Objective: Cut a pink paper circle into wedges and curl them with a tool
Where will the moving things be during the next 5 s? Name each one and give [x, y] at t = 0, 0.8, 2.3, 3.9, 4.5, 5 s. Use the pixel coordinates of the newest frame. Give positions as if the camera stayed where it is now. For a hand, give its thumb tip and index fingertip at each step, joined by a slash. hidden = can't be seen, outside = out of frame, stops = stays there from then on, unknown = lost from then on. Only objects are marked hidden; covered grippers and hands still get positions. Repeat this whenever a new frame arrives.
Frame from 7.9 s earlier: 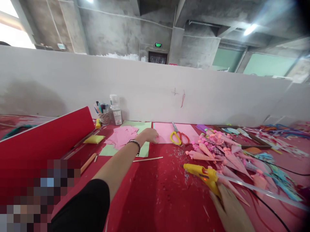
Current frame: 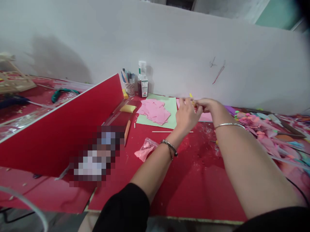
pink paper sheet: [205, 116] [205, 116] [204, 108] [206, 106] stops
yellow and red scissors: [192, 99] [183, 108] [178, 101] [178, 102] stops
left hand: [203, 107]/[195, 100] [190, 108]/[193, 112] [184, 107]/[183, 101] [183, 106]/[184, 106] stops

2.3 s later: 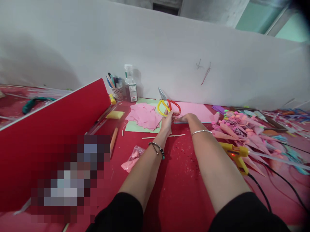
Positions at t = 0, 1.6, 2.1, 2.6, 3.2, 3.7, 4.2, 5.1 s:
pink paper sheet: [193, 110] [195, 108] [195, 108] [195, 109] [200, 98] [204, 88] outside hidden
yellow and red scissors: [167, 104] [167, 105] [166, 105] [165, 106] [167, 106] [182, 113] [188, 117] [200, 127]
left hand: [173, 110]/[172, 105] [172, 109]/[174, 109] [171, 109]/[172, 108] [171, 109]/[172, 108] [172, 109]/[173, 109] [181, 117]/[181, 117] [185, 116]/[183, 116] outside
right hand: [173, 119]/[185, 119] [185, 124]/[184, 118] [184, 124]/[184, 120] [172, 121]/[180, 123] unknown

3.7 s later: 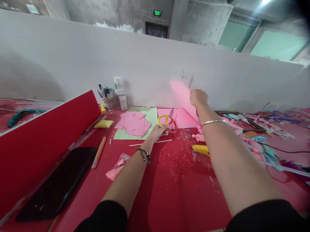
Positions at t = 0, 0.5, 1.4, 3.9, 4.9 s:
pink paper sheet: [184, 98] [196, 48] outside outside [153, 195]
yellow and red scissors: [168, 121] [172, 124] [173, 129] stops
left hand: [168, 124]/[169, 125] [170, 123]/[170, 123] outside outside [89, 218]/[98, 199]
right hand: [192, 94]/[193, 95] [213, 39]/[202, 53] outside [235, 219]/[215, 195] [177, 227]/[173, 197]

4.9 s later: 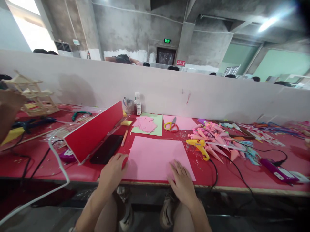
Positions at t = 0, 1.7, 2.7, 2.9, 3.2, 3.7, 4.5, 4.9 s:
pink paper sheet: [157, 159] [162, 169] [155, 159] stops
orange pen-shaped tool: [124, 138] [140, 134] [136, 155] [133, 157] [135, 163] [160, 173] [149, 158] [146, 144]
left hand: [126, 160]/[128, 156] [140, 142]/[139, 141] [136, 164]/[137, 163] [132, 167]/[134, 167] [131, 175]/[133, 172] [145, 182]/[146, 174] [131, 163]/[132, 160] [131, 163]/[131, 161]
right hand: [170, 176]/[169, 164] [175, 190]/[174, 171] [204, 152]/[206, 148] [205, 153]/[206, 149] [209, 158]/[213, 154] [157, 170]/[155, 174] [141, 151]/[149, 159] [145, 139]/[144, 146]

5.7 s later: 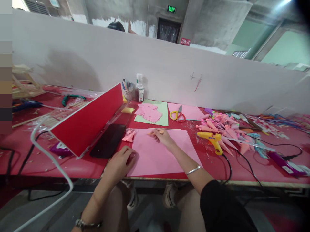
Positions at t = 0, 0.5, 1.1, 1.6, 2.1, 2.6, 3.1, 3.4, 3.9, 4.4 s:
pink paper sheet: [160, 152] [164, 152] [166, 152] [167, 152] [166, 152] [165, 151] [165, 150] [165, 150] [164, 150] [163, 151]
orange pen-shaped tool: [155, 133] [174, 142] [163, 155] [162, 139] [160, 148] [164, 139] [159, 147] [164, 137] [166, 141] [161, 141]
left hand: [135, 156]/[136, 155] [137, 161]/[141, 153] [141, 155]/[143, 147] [141, 155]/[142, 147] [140, 156]/[141, 149] [140, 156]/[140, 150] [140, 156]/[141, 151] [140, 157]/[140, 151] [138, 160]/[140, 153] [142, 172]/[143, 162]
right hand: [154, 129]/[152, 134] [174, 138]/[170, 140] [160, 147]/[162, 155] [160, 138]/[158, 140] [160, 145]/[158, 146] [161, 138]/[159, 138] [158, 145]/[156, 147] [161, 137]/[159, 137] [164, 140]/[161, 139] [158, 142]/[155, 139]

